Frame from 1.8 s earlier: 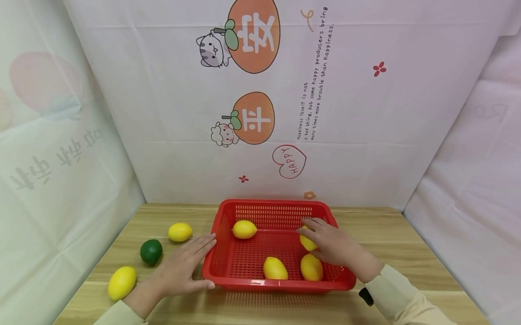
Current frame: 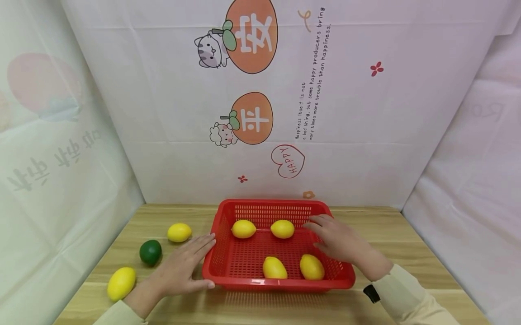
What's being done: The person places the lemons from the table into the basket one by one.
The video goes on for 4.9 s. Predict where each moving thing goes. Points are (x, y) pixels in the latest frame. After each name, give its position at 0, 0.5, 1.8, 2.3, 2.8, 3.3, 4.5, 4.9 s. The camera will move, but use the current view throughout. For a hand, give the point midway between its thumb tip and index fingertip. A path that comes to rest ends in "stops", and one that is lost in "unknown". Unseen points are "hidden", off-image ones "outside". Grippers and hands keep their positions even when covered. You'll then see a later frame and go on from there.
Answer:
right hand: (314, 237) (320, 235) (331, 249) (336, 259) (341, 264) stops

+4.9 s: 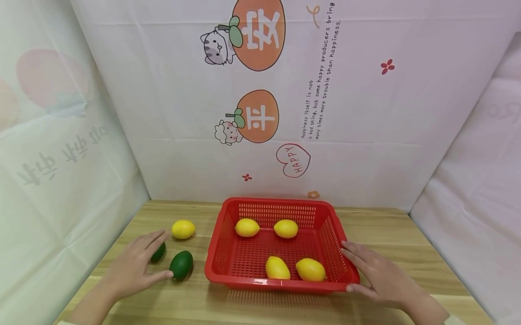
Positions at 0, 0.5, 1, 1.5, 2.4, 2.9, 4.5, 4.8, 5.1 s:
yellow lemon: (127, 277) (127, 277) (127, 277) (127, 277) (128, 277) (129, 277) (128, 276) (130, 272) (133, 265)
left hand: (176, 253) (159, 258) (152, 260) (146, 269) (144, 275) (143, 275) (140, 273) (142, 269) (145, 264)

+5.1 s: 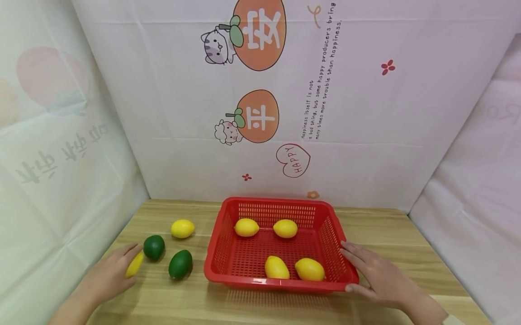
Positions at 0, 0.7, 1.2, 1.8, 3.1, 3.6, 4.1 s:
yellow lemon: (133, 265) (151, 252) (164, 245) (176, 237) (212, 227) (227, 231) (238, 236)
left hand: (144, 263) (161, 252) (173, 243) (183, 232) (221, 225) (237, 230) (247, 234)

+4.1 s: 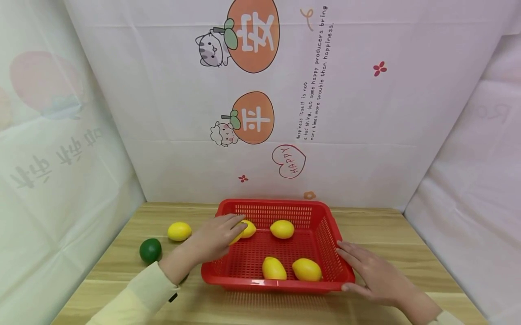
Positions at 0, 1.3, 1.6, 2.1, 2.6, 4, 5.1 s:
yellow lemon: (234, 237) (253, 243) (257, 246) (252, 255) (248, 263) stops
left hand: (244, 235) (264, 243) (266, 247) (268, 247) (265, 247) (254, 239) (226, 232)

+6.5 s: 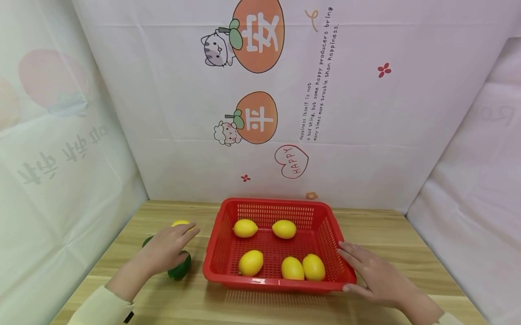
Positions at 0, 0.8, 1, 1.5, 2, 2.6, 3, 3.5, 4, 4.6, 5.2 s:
dark green lemon: (179, 266) (179, 266) (179, 266) (183, 266) (184, 267) (185, 267) (185, 267) (185, 266) (183, 260) (184, 251) (188, 240)
left hand: (198, 241) (195, 255) (196, 258) (196, 263) (195, 265) (195, 265) (195, 265) (196, 263) (194, 258) (194, 248) (198, 235)

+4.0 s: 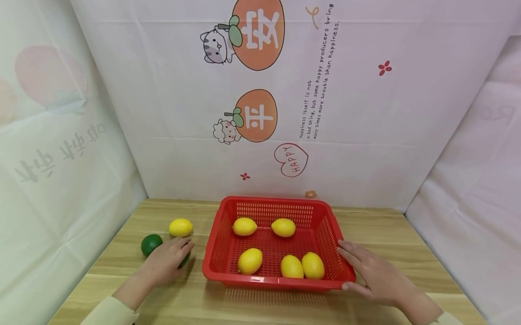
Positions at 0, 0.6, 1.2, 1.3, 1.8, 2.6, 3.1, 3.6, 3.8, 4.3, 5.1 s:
dark green lemon: (182, 259) (183, 250) (187, 239) (187, 237) (194, 229) hidden hidden (235, 226) (238, 227) (244, 230) (248, 233)
left hand: (193, 256) (194, 247) (197, 234) (198, 232) (205, 224) (229, 218) (240, 218) (246, 222) (249, 224) (255, 228) (260, 233)

